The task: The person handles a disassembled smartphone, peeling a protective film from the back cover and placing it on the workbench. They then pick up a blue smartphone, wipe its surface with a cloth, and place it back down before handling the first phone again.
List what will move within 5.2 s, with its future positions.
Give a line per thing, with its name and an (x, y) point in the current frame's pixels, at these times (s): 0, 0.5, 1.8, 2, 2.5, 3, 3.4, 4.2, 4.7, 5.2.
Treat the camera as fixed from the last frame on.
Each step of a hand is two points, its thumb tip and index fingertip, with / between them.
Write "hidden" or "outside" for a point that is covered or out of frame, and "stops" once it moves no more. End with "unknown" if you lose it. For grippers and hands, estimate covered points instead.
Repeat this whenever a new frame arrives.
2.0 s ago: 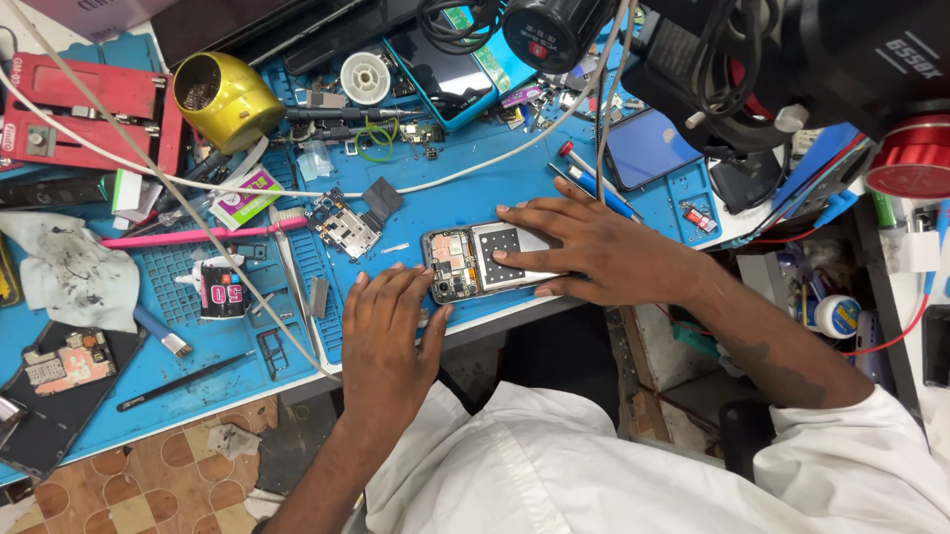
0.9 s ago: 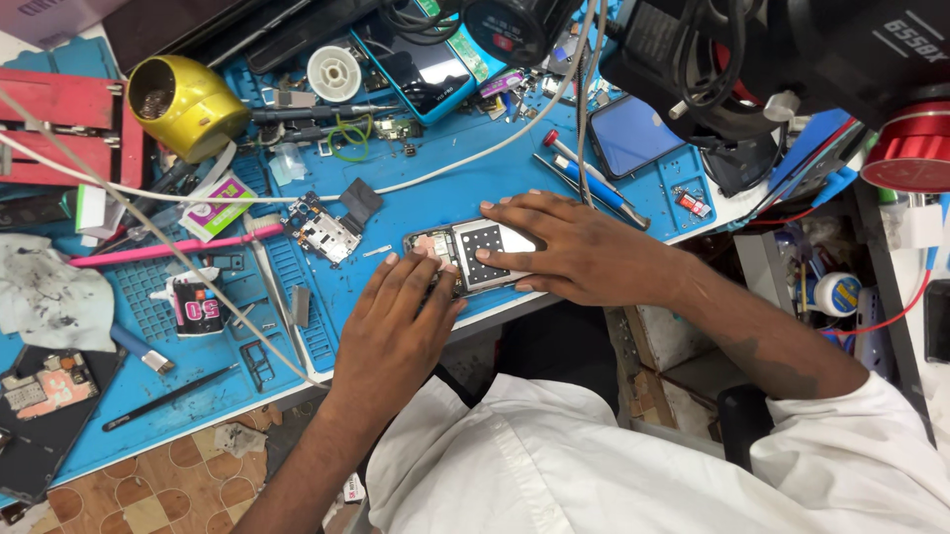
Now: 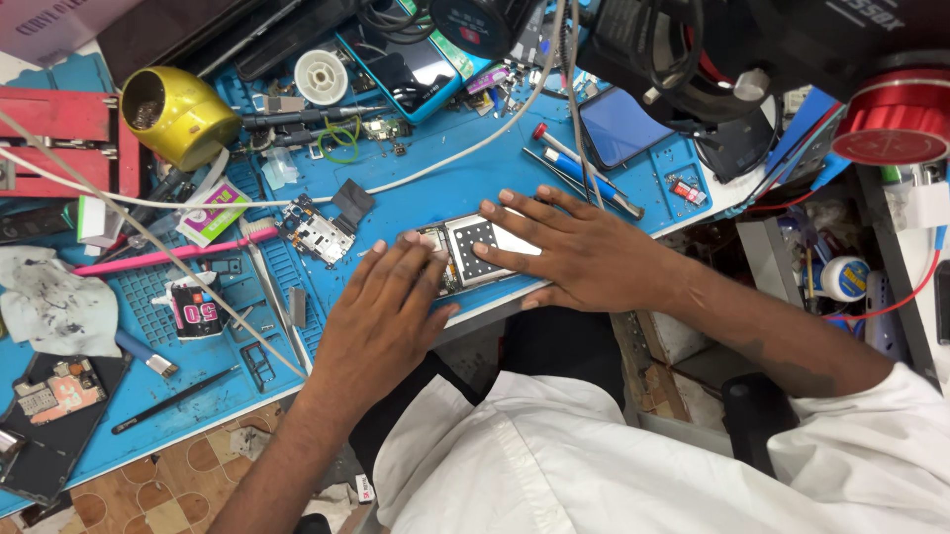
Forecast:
disassembled smartphone with exposed battery: (473, 249) (479, 250) (464, 271) (461, 270) (458, 264) (453, 275) (444, 279) (437, 282) (481, 261) (508, 275)
left hand: (453, 306)/(440, 248) (458, 295)/(447, 228) (452, 288)/(454, 257) (452, 288)/(452, 257) (448, 284)/(433, 250) (438, 287)/(432, 265) (430, 286)/(432, 268) (424, 290)/(419, 267) (456, 290)/(455, 257) (478, 297)/(474, 268)
right hand: (521, 307)/(475, 250) (520, 287)/(480, 240) (478, 285)/(477, 259) (472, 280)/(483, 266) (475, 287)/(467, 252) (464, 293)/(453, 265) (462, 283)/(457, 274) (451, 295)/(444, 275) (514, 270)/(505, 253) (533, 293)/(518, 264)

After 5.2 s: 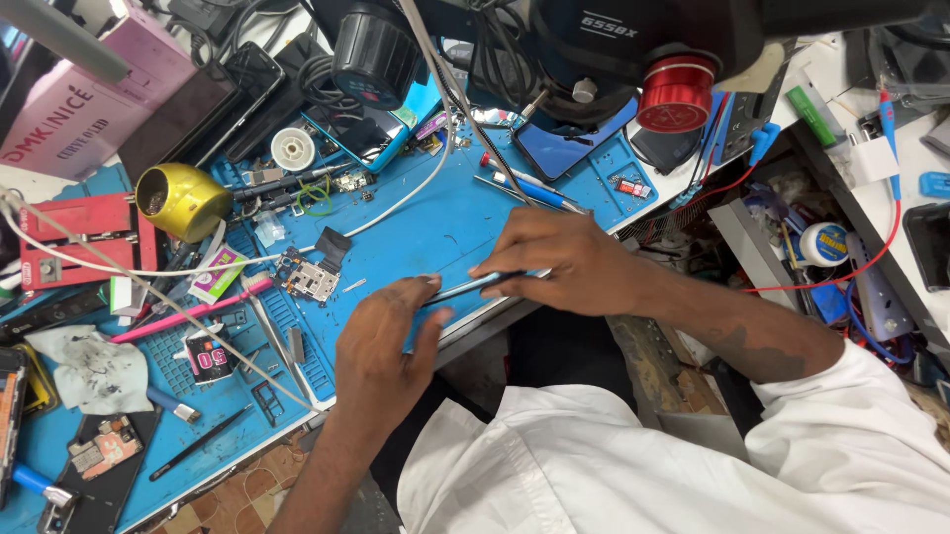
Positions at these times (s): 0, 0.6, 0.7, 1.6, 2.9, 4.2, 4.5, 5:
disassembled smartphone with exposed battery: (469, 286) (452, 315) (449, 318) (457, 316) (444, 285) (484, 272) (496, 262) (505, 258)
left hand: (448, 310)/(436, 284) (449, 319)/(433, 301) (441, 319)/(429, 304) (452, 323)/(444, 305) (436, 296)/(431, 280) (479, 281)/(474, 262) (478, 278)/(473, 261) (490, 275)/(495, 249)
right hand: (498, 299)/(475, 274) (478, 326)/(452, 301) (473, 327)/(448, 303) (479, 329)/(462, 305) (461, 301)/(449, 273) (496, 282)/(496, 265) (514, 279)/(502, 248) (522, 268)/(514, 249)

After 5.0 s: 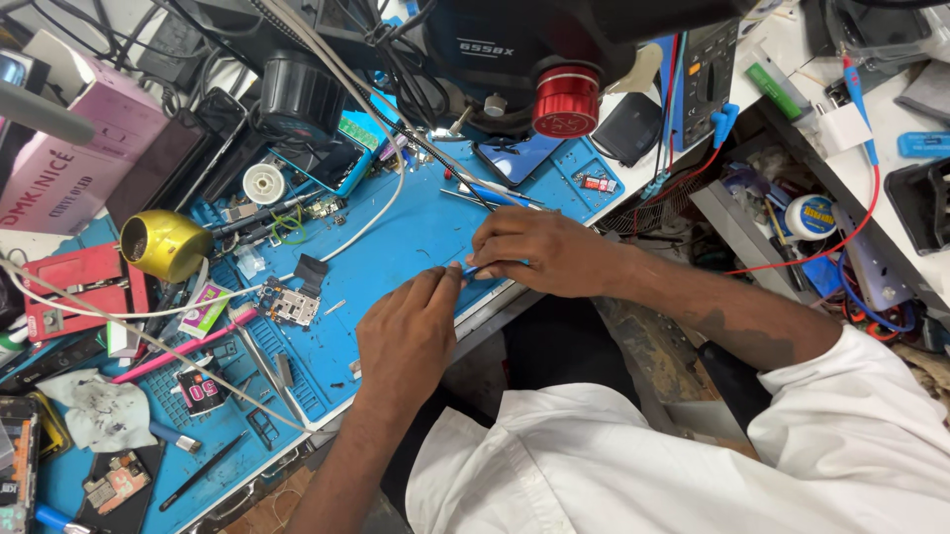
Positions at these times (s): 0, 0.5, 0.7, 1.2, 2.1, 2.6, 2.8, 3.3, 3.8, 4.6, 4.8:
disassembled smartphone with exposed battery: (466, 276) (440, 306) (430, 323) (409, 330) (398, 340) (414, 321) (423, 346) (446, 330) (441, 350) (429, 450) (437, 448)
left hand: (453, 294)/(453, 269) (434, 326)/(411, 301) (428, 328)/(410, 314) (402, 337)/(384, 323) (376, 349)/(371, 322) (326, 418)/(334, 411) (284, 474)/(300, 464) outside/(229, 532) (212, 524)/outside (423, 495)/(380, 473) (421, 490)/(388, 482)
right hand: (485, 283)/(474, 266) (462, 315)/(438, 290) (451, 335)/(430, 316) (426, 342)/(399, 321) (442, 355)/(417, 328) (447, 354)/(439, 335) (456, 376)/(458, 354) (466, 359)/(452, 332) (465, 368)/(452, 348) (464, 435)/(428, 418) (467, 436)/(428, 415)

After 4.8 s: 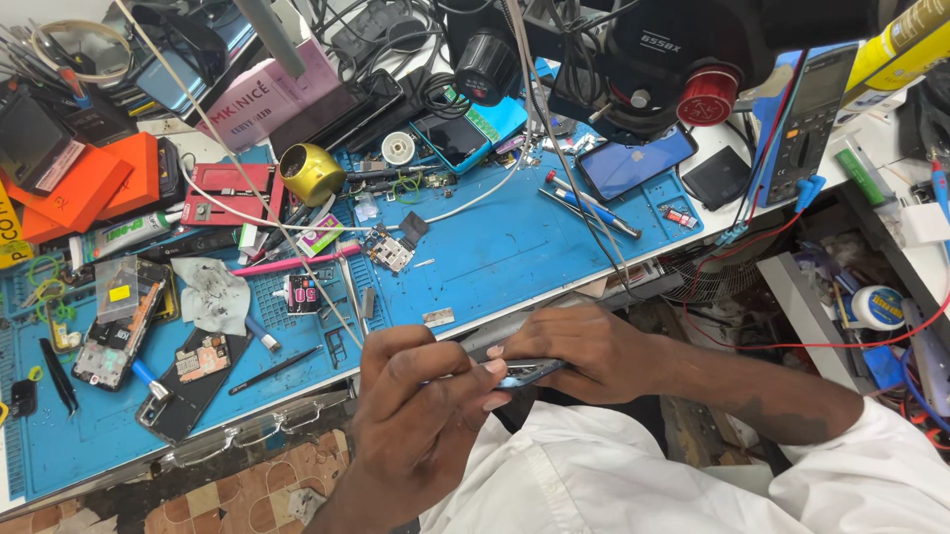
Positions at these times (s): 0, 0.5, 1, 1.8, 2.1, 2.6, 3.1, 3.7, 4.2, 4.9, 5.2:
disassembled smartphone with exposed battery: (517, 372) (515, 370) (504, 375) (509, 359) (503, 308) (509, 319) (527, 318) (561, 328) (552, 365) (534, 327) (509, 270)
left hand: (505, 396)/(494, 367) (521, 412)/(488, 356) (517, 395)/(483, 349) (489, 376)/(461, 357) (449, 343)/(423, 312) (462, 336)/(438, 313) (455, 330)/(426, 304) (483, 341)/(467, 315) (524, 377)/(532, 340) (434, 342)/(463, 320) (412, 318)/(447, 295)
right hand: (530, 384)/(504, 351) (529, 385)/(506, 359) (526, 388)/(508, 365) (527, 382)/(509, 358) (538, 336)/(532, 304) (563, 334)/(552, 302) (566, 340)/(571, 298) (571, 351)/(599, 281) (558, 385)/(577, 313) (593, 352)/(567, 342) (561, 298)/(536, 284)

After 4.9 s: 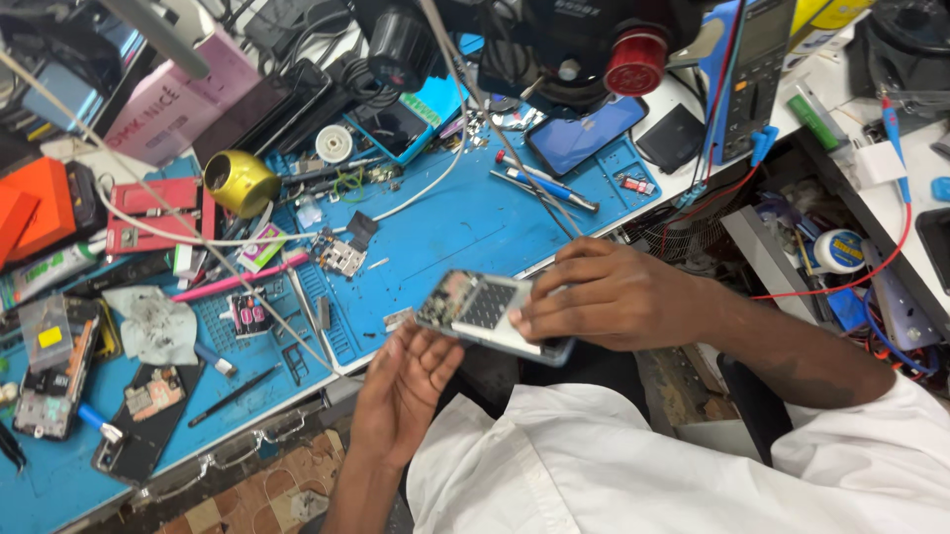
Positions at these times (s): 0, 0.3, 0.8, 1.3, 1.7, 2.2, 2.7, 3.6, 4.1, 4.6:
disassembled smartphone with exposed battery: (494, 316) (468, 258) (459, 251) (470, 260) (472, 265) (469, 267) (458, 289) (463, 254) (464, 258) (457, 261)
motherboard cover plate with black flap: (344, 251) (344, 251) (344, 251) (344, 251) (344, 251) (344, 251) (344, 251) (344, 247) (332, 251) (417, 271)
left hand: (398, 340)/(428, 313) (373, 318)/(409, 289) (366, 321)/(396, 287) (420, 332)/(420, 309) (425, 333)/(422, 315) (428, 332)/(415, 303) (443, 331)/(445, 308) (361, 269)/(314, 228) (332, 260)/(320, 238) (417, 295)/(420, 289)
right hand: (557, 334)/(528, 327) (524, 281)/(496, 269) (525, 261)/(489, 246) (536, 274)/(498, 241) (545, 269)/(499, 251) (539, 286)/(505, 266) (511, 337)/(496, 306) (528, 289)/(501, 260) (519, 268)/(500, 250) (462, 291)/(432, 265)

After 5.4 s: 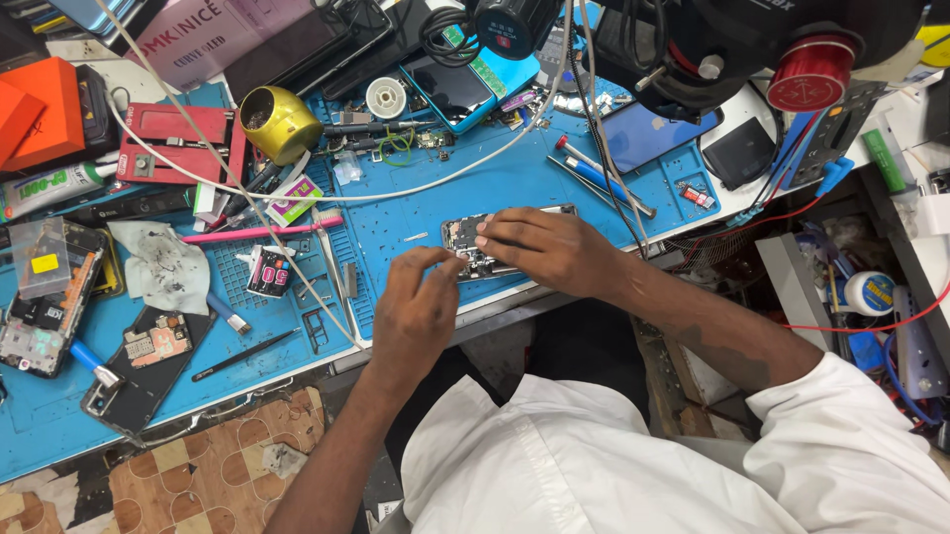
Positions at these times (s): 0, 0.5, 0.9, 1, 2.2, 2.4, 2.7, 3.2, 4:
left hand: (450, 275)/(457, 260) (429, 280)/(443, 263) (432, 283)/(448, 269) (434, 283)/(448, 269) (440, 351)/(446, 317) (407, 359)/(409, 330) (395, 348)/(391, 328) (433, 314)/(421, 279) (459, 307)/(441, 268)
right hand: (503, 258)/(481, 244) (499, 269)/(472, 255) (492, 283)/(473, 257) (489, 282)/(471, 257) (480, 278)/(470, 245) (488, 283)/(480, 253) (491, 280)/(479, 252) (497, 271)/(477, 227) (489, 248)/(480, 233)

